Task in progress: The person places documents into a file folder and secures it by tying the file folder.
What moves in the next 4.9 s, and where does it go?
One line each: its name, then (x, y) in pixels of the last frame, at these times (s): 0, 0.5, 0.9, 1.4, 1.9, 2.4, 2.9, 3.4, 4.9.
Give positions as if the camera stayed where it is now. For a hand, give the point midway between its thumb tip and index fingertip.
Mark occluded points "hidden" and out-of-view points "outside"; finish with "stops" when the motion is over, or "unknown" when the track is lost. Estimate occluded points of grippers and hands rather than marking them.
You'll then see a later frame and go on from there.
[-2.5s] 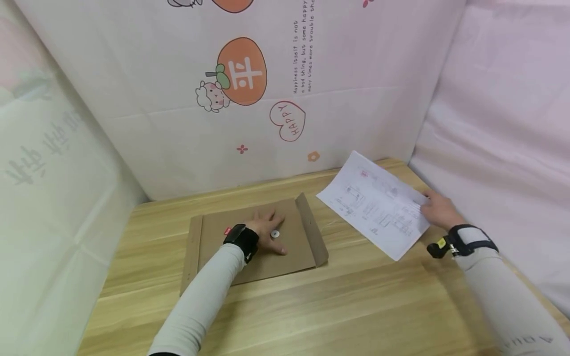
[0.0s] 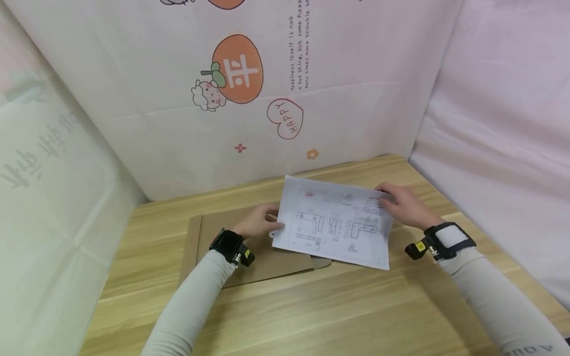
stack of printed white documents: (333, 222) (330, 229) (329, 228) (325, 224) (326, 220) (327, 220) (334, 217) (360, 212) (365, 214)
left hand: (292, 220) (287, 226) (284, 229) (279, 226) (281, 223) (284, 223) (289, 222) (295, 234) (302, 237)
right hand: (382, 198) (378, 200) (381, 214) (375, 223) (377, 218) (378, 215) (383, 210) (407, 205) (417, 209)

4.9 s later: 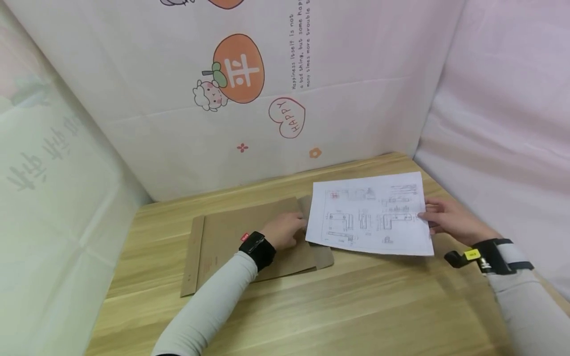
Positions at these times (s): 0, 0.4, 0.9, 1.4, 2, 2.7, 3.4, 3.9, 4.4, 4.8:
stack of printed white documents: (369, 214) (368, 207) (358, 208) (353, 217) (350, 219) (344, 222) (313, 230) (308, 234) stops
left hand: (304, 236) (300, 236) (296, 232) (294, 231) (296, 232) (299, 234) stops
right hand: (422, 208) (420, 203) (408, 209) (404, 211) (399, 210) (393, 210) (364, 217) (360, 223) (358, 225) (353, 226)

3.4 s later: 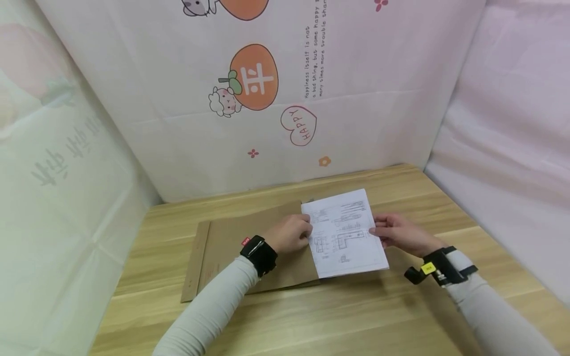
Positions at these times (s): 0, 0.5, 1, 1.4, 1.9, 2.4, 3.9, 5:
stack of printed white documents: (320, 237) (314, 241) (312, 240) (313, 241) (313, 240) (316, 240) (321, 241) (321, 252)
right hand: (372, 228) (367, 233) (365, 235) (360, 237) (362, 236) (356, 235) (342, 242) (323, 244)

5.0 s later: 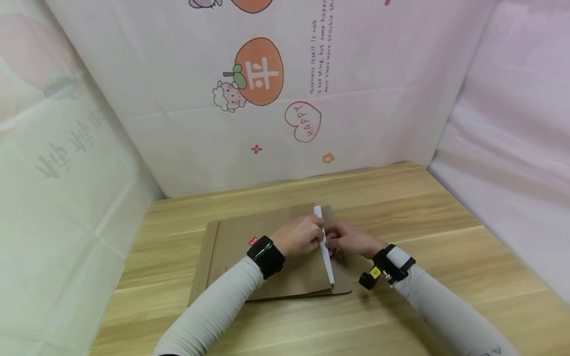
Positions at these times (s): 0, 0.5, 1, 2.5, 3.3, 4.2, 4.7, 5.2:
left hand: (323, 242) (326, 242) (324, 240) (273, 233) (289, 230) (289, 238) (290, 238) (281, 234)
right hand: (327, 242) (325, 241) (323, 242) (308, 274) (304, 297) (327, 242) (322, 249) (318, 247)

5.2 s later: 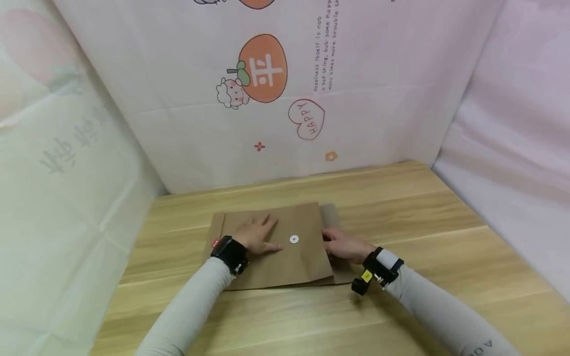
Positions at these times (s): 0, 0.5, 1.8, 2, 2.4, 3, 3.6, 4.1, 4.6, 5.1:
brown string-tie file folder: (274, 245) (277, 246) (280, 248) (279, 248) (281, 247) (278, 245) (285, 244) (312, 254) stops
left hand: (283, 231) (240, 225) (225, 240) (225, 240) (225, 240) (221, 230) (241, 258) (277, 294) (300, 228) (301, 226)
right hand: (320, 245) (321, 240) (333, 236) (338, 236) (332, 240) (331, 228) (325, 238) (327, 221) stops

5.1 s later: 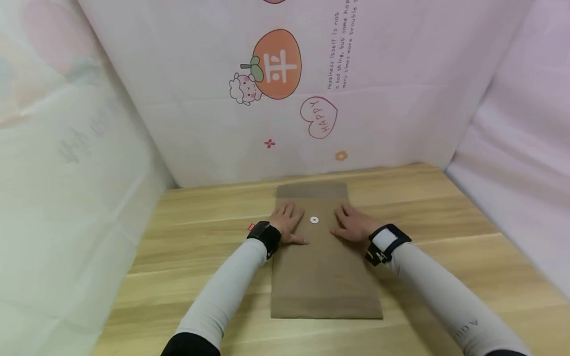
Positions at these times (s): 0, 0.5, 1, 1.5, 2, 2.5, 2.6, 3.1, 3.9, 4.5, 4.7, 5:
brown string-tie file folder: (321, 251) (320, 251) (319, 251) (319, 251) (319, 251) (320, 252) (320, 252) (320, 252) (320, 251) (320, 251) (321, 252) (330, 260)
right hand: (338, 220) (342, 219) (332, 199) (328, 196) (327, 203) (327, 207) (327, 209) (330, 213) (326, 208) (329, 205) (331, 209) (329, 211)

